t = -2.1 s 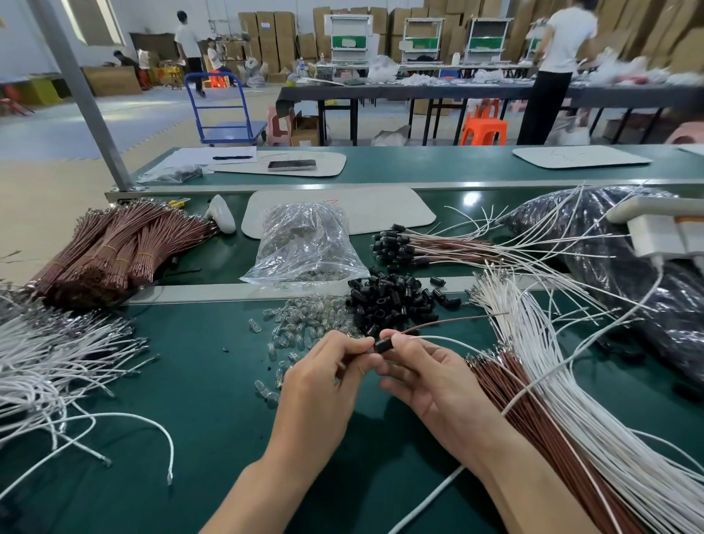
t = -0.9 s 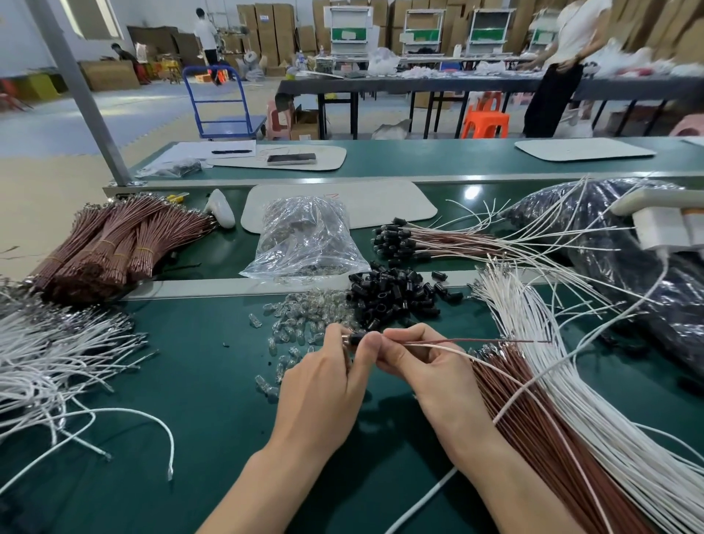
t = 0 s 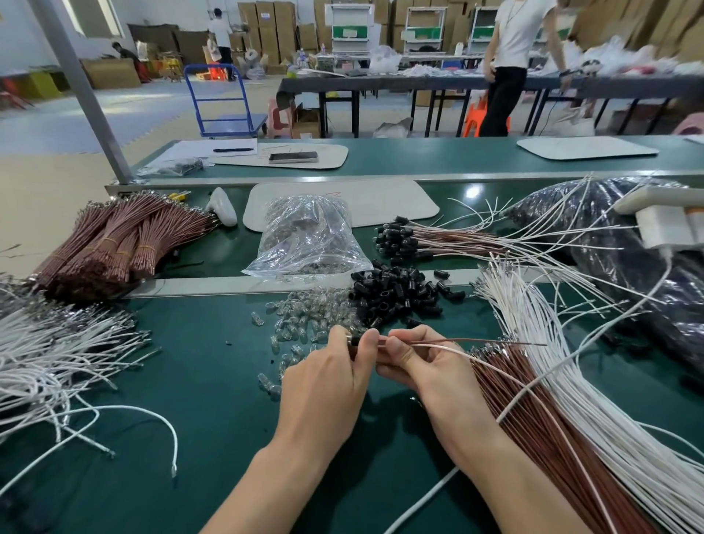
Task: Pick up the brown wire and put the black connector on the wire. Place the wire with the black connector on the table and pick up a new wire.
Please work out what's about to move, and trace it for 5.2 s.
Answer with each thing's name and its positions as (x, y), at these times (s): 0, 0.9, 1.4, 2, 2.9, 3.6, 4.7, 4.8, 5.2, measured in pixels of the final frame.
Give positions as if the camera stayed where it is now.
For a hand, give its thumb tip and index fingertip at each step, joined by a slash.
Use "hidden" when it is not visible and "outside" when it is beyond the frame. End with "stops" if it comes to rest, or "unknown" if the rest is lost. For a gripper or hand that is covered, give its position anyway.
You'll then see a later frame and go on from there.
black connector with brown and white wires: (412, 342) (412, 344) (416, 335) (406, 334) (405, 337) (428, 254) (444, 230) (449, 234) (454, 241)
left hand: (374, 340)/(348, 364) (369, 339)/(353, 363) (387, 346)/(379, 330) (369, 331)/(358, 359) (358, 325)/(358, 353) (351, 278)/(351, 268) (387, 245)/(387, 238) (411, 247)/(412, 244) (421, 263)/(422, 262)
right hand: (391, 339)/(386, 338) (392, 336)/(384, 336) (394, 329)/(376, 329) (383, 336)/(364, 336) (374, 337)/(364, 342) (512, 240)/(494, 231) (529, 109)/(535, 101) (531, 134)/(540, 118) (493, 221)/(483, 215)

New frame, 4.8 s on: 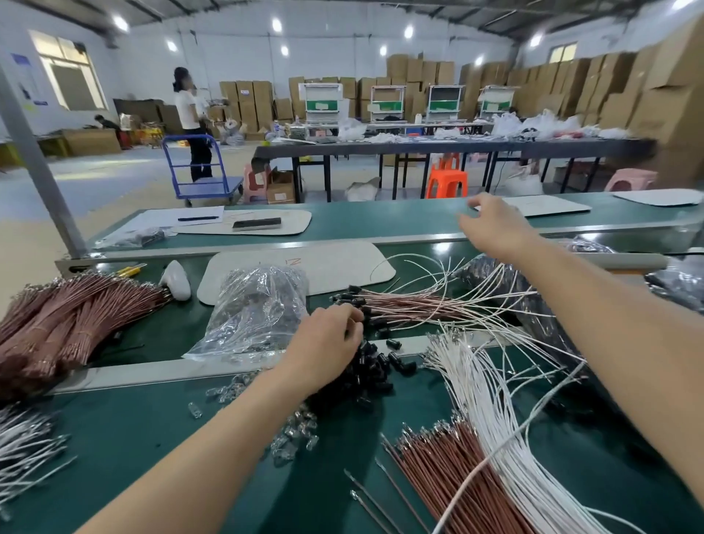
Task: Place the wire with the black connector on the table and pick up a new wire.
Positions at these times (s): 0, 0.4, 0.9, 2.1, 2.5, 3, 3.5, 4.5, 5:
brown wire: hidden hidden hidden (336, 490) (365, 506) (321, 404) (311, 406) stops
black connector: hidden hidden hidden hidden hidden (407, 363) (386, 379) (387, 381) (379, 385)
left hand: (359, 321)/(361, 317) (375, 333)/(377, 331) (369, 345)/(373, 339) (263, 424)/(265, 431) (335, 493)/(340, 483) (245, 442)/(250, 442) (257, 446)/(254, 451) (258, 443)/(255, 449) (255, 439)/(254, 447)
right hand: (459, 214)/(466, 197) (436, 291)/(429, 285) (432, 289)/(426, 270) (391, 375)/(381, 351) (364, 376)/(364, 358) (398, 370)/(406, 350) (391, 388)/(388, 367) (392, 394)/(387, 369) (384, 394)/(375, 370)

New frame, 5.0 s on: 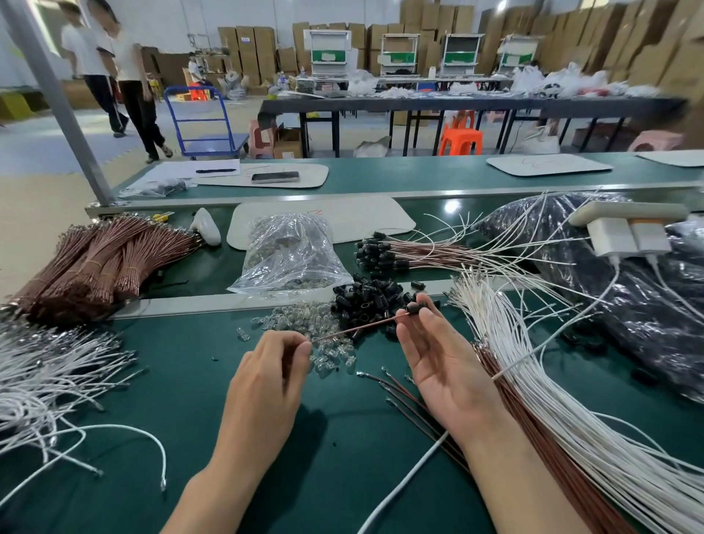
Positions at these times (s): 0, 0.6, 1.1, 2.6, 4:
brown wire: (354, 328) (364, 330) (375, 324) (524, 316) (500, 295)
black connector: (414, 308) (395, 317) (388, 318) (501, 311) (439, 307)
left hand: (305, 350)/(304, 357) (311, 354)/(310, 359) (324, 362)/(321, 357) (393, 344)/(398, 345) (286, 174)/(305, 176)
right hand: (419, 315)/(410, 296) (398, 324)/(388, 302) (392, 326)/(385, 305) (497, 312)/(503, 301) (428, 313)/(433, 296)

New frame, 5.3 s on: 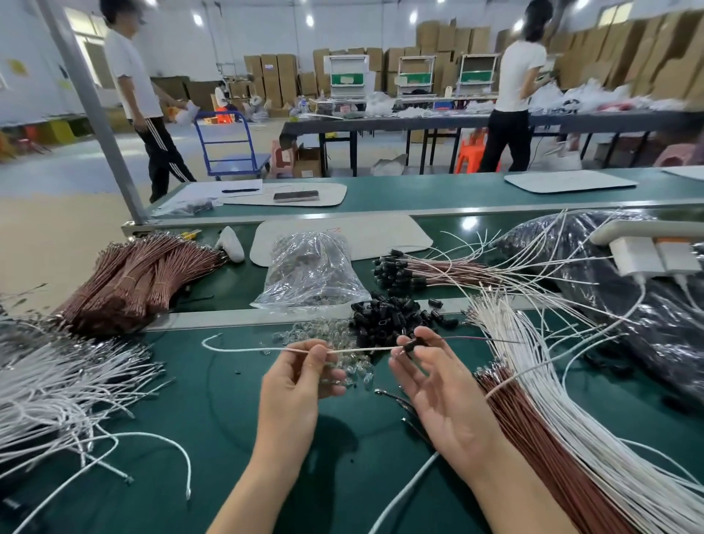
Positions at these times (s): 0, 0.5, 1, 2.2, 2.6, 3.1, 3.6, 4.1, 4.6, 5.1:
brown wire: (468, 338) (475, 339) (468, 334) (452, 333) (448, 347) (438, 355) (431, 356) (427, 359) (424, 352) (388, 342)
black connector: (412, 345) (420, 337) (418, 337) (405, 349) (393, 352) (379, 355) (375, 356) (368, 358) (347, 349) (319, 345)
white wire: (308, 350) (251, 344) (230, 336) (230, 360) (230, 363) (230, 374) (230, 379) (232, 379) (292, 359) (345, 337)
left hand: (318, 347)/(326, 348) (292, 345)/(304, 341) (294, 344)/(306, 342) (296, 339)/(304, 337) (298, 335)/(309, 345) (334, 351)/(337, 347) (341, 352)/(344, 349) (355, 358)/(356, 355) (336, 350)/(347, 344) (310, 342)/(324, 344)
right hand: (410, 349)/(411, 331) (425, 341)/(415, 326) (425, 341)/(414, 321) (410, 349)/(399, 328) (400, 353)/(390, 337) (388, 359)/(378, 340) (384, 359)/(374, 345) (381, 357)/(371, 351) (422, 337)/(417, 332) (476, 320)/(469, 321)

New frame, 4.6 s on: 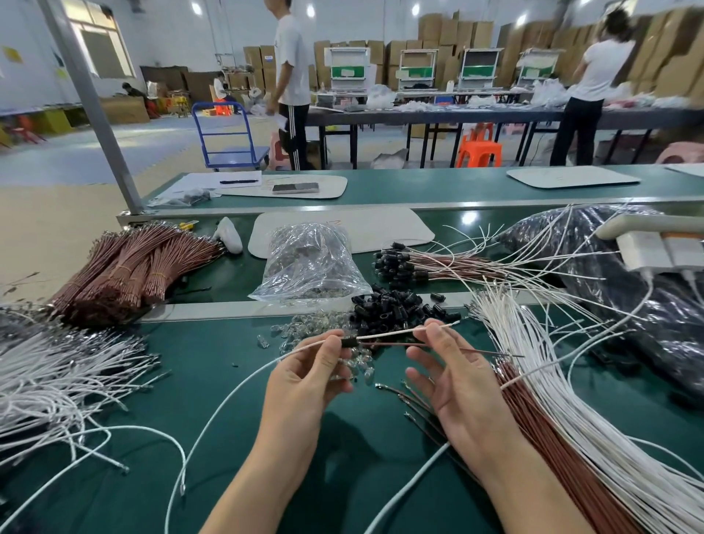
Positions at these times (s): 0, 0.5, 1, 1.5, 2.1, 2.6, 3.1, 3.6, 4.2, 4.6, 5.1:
brown wire: (429, 347) (390, 336) (377, 348) (366, 341) (434, 330) (450, 336) (448, 340) (450, 338) (444, 340) (449, 347) (450, 349)
black connector: (349, 342) (320, 338) (301, 336) (294, 336) (349, 350) (367, 358) (393, 346) (402, 344) (394, 354) (400, 360) (400, 360)
white wire: (292, 352) (346, 330) (405, 322) (404, 333) (418, 304) (445, 334) (456, 341) (469, 341) (474, 344) (484, 347) (486, 339)
left hand: (337, 343)/(348, 337) (310, 335)/(325, 338) (288, 328)/(307, 333) (278, 331)/(296, 337) (339, 346)/(359, 349) (352, 355)/(368, 357) (345, 350)/(348, 348) (346, 362)/(360, 356) (359, 363)/(365, 372) (359, 362)/(366, 387) (363, 364)/(365, 393)
right hand: (427, 331)/(422, 326) (483, 314)/(475, 315) (559, 306)/(544, 305) (406, 344)/(386, 347) (435, 321)/(416, 294) (423, 335)/(412, 328) (419, 336)/(408, 328) (429, 334)/(410, 327) (420, 334)/(395, 332) (370, 367)/(373, 350) (375, 369)/(374, 348)

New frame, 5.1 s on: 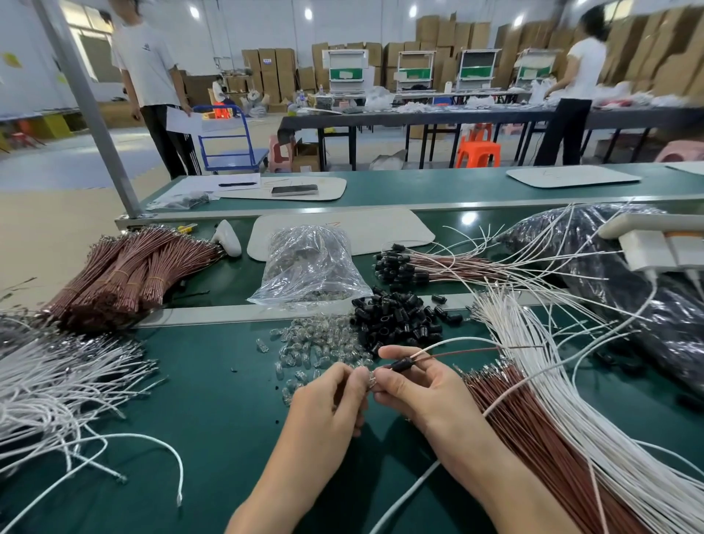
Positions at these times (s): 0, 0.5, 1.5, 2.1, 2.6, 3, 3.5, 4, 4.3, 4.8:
black connector: (401, 364) (408, 360) (406, 362) (405, 362) (387, 356) (390, 364) (399, 368) (403, 367) (405, 365) (418, 358)
left hand: (364, 368)/(367, 398) (373, 375)/(376, 387) (359, 362)/(375, 385) (366, 371)/(374, 391) (358, 366)/(364, 384) (369, 368)/(375, 387) (371, 371)/(374, 392) (370, 371)/(377, 389) (369, 370)/(377, 388) (338, 382)/(331, 371)
right hand: (376, 374)/(376, 352) (383, 367)/(384, 345) (378, 375)/(378, 342) (378, 371)/(379, 340) (396, 357)/(380, 343) (381, 367)/(368, 354) (381, 372)/(387, 357) (380, 374)/(391, 357) (382, 376)/(390, 358) (392, 367)/(401, 350)

